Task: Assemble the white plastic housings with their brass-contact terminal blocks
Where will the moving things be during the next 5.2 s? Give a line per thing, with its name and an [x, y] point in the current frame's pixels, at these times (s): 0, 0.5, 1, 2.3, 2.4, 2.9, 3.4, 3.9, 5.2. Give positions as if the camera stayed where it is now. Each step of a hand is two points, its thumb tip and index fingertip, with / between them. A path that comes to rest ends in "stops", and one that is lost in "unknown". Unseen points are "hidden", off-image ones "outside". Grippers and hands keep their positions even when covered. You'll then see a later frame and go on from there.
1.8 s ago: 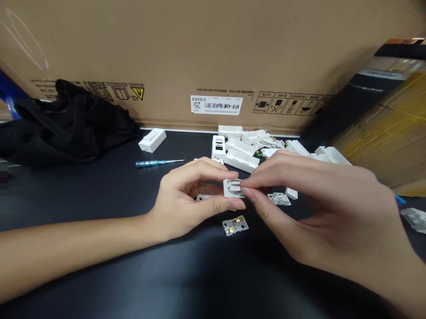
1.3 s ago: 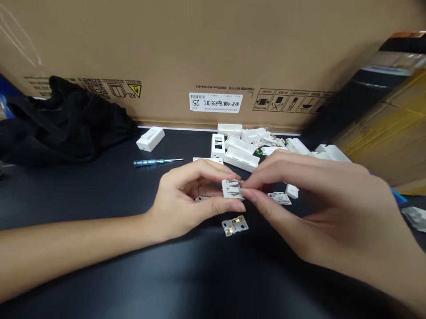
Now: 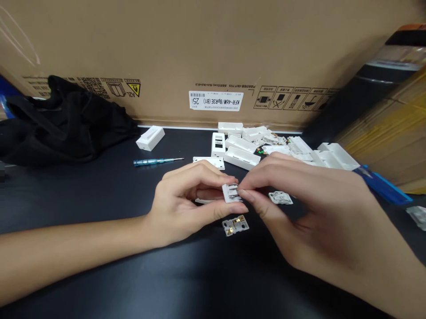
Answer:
left hand: [246, 215]/[238, 190] [245, 213]/[240, 188] [245, 217]/[241, 190] [243, 214]/[241, 192] [244, 216]/[243, 192] [243, 217]/[243, 192] [244, 220]/[243, 192] [237, 211]/[239, 190] [238, 216]/[239, 194]
right hand: [255, 188]/[246, 205] [261, 194]/[255, 203] [262, 195]/[253, 205] [253, 194]/[249, 205] [256, 192]/[254, 204] [259, 193]/[253, 200] [255, 193]/[253, 206] [248, 192]/[249, 205] [247, 196]/[268, 199]

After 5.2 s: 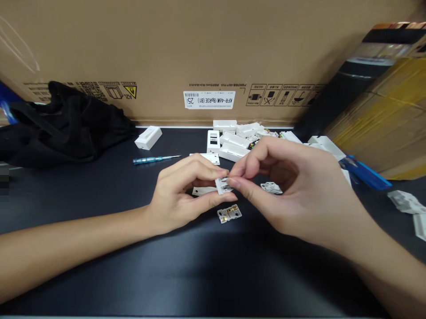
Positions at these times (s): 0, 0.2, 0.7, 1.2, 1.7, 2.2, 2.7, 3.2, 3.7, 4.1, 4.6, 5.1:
small white plastic housing: [223, 185] [224, 184] [221, 187] [225, 190] [223, 172] [221, 171] [221, 175] [220, 183] [219, 185] [220, 185] [222, 186] [212, 162]
left hand: [230, 203]/[229, 182] [231, 203]/[229, 180] [234, 206]/[228, 185] [232, 205]/[229, 186] [226, 184]/[224, 172] [226, 178]/[229, 169] [225, 182]/[225, 175] [228, 193]/[225, 181] [226, 194]/[231, 181] [229, 194]/[230, 181] [229, 192]/[229, 181] [212, 152]/[213, 161]
right hand: [236, 184]/[252, 183] [242, 184]/[251, 180] [240, 185]/[243, 184] [237, 188]/[264, 190] [326, 139]/[328, 147] [261, 161]/[259, 160] [257, 163]/[255, 170] [254, 173]/[253, 174] [250, 176]/[245, 179] [254, 175]/[248, 176] [253, 176]/[252, 180] [238, 191]/[238, 193]

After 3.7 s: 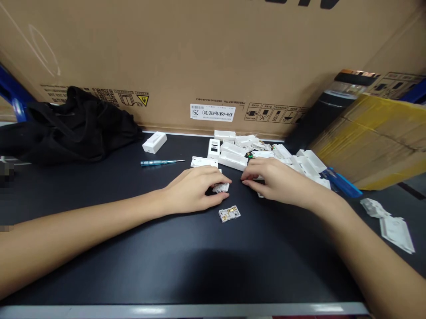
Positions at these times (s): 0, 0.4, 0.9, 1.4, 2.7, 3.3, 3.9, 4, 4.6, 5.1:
small white plastic housing: [222, 187] [222, 187] [224, 187] [217, 166] [222, 185] stops
tiny metal spring: hidden hidden hidden [226, 197] [229, 181] [227, 173] [226, 175] [226, 175] [228, 173] [226, 171]
left hand: [226, 195]/[231, 185] [229, 196]/[229, 185] [229, 194]/[228, 185] [217, 158]/[216, 166] [229, 181]/[226, 184] [226, 174]/[224, 178] [224, 177]/[222, 179] [224, 177]/[223, 178] [227, 175]/[227, 177] [225, 170]/[223, 175]
right hand: [247, 181]/[243, 184] [250, 180]/[245, 181] [249, 181]/[248, 185] [238, 193]/[237, 195] [237, 184]/[243, 189] [234, 176]/[229, 179] [228, 176]/[228, 182] [226, 176]/[228, 182] [234, 174]/[230, 179] [234, 175]/[229, 177]

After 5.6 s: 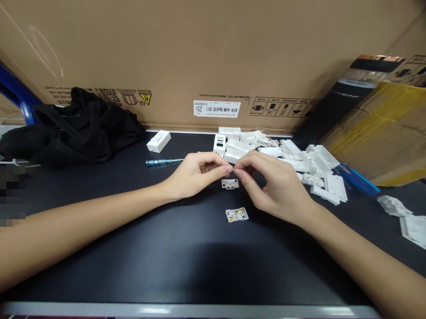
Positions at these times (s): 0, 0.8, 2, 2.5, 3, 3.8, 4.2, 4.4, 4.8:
small white plastic housing: [230, 183] [232, 185] [236, 170] [234, 170] [233, 168] [232, 166] [230, 165] stops
left hand: [232, 171]/[230, 175] [236, 192]/[235, 178] [238, 175]/[237, 163] [240, 174]/[238, 163] [234, 176]/[237, 165] [231, 174]/[235, 162] [229, 173]/[235, 163] [226, 172]/[236, 163] [227, 170]/[231, 160]
right hand: [240, 173]/[238, 177] [251, 164]/[254, 168] [252, 170]/[253, 176] [251, 168]/[252, 175] [241, 174]/[243, 180] [240, 170]/[238, 172] [240, 169]/[238, 173] [235, 169]/[236, 176] [233, 167]/[234, 170]

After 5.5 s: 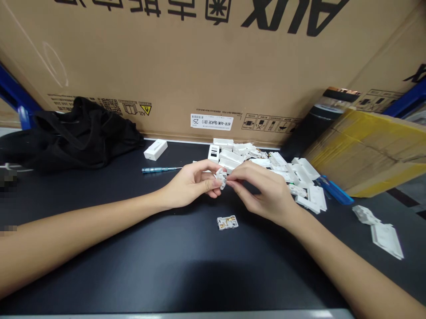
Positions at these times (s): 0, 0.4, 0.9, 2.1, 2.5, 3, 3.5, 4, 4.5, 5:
small white plastic housing: [221, 178] [220, 176] [221, 184] [219, 179] [219, 182] [219, 173] [219, 175] [219, 179] [218, 180] [226, 189]
left hand: [227, 184]/[225, 176] [221, 183]/[222, 175] [212, 180]/[224, 182] [215, 184]/[222, 176] [213, 183]/[224, 177] [220, 181]/[221, 171] [220, 182]/[223, 172] [218, 183]/[223, 177] [221, 185]/[225, 178] [228, 189]/[236, 188]
right hand: [232, 183]/[227, 186] [227, 179]/[228, 187] [222, 180]/[226, 187] [231, 182]/[229, 187] [228, 182]/[226, 190] [234, 178]/[230, 179] [234, 181]/[231, 185] [232, 181]/[230, 188] [230, 182]/[231, 190] [239, 191]/[225, 173]

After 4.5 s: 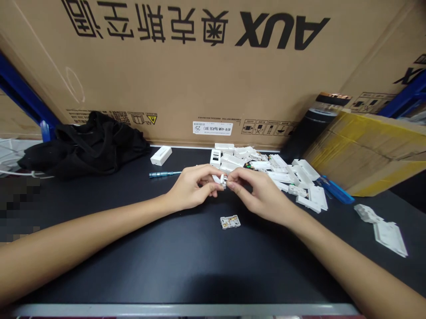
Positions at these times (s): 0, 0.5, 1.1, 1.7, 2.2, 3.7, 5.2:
small white plastic housing: [220, 181] [228, 189] [229, 194] [237, 199] [235, 199] [225, 189] [223, 184]
terminal block with brass contacts: [230, 222] [230, 222] [230, 222] [231, 216] [229, 212] [229, 208] [229, 208]
left hand: [223, 185]/[227, 179] [230, 189]/[237, 188] [228, 180]/[235, 187] [227, 224]/[222, 203] [225, 220]/[221, 202] [227, 196]/[227, 185] [224, 191]/[224, 184]
right hand: [231, 183]/[233, 189] [240, 190]/[227, 174] [234, 204]/[232, 196] [240, 209]/[240, 201] [241, 208]/[241, 199] [235, 189]/[235, 193] [233, 185]/[231, 191]

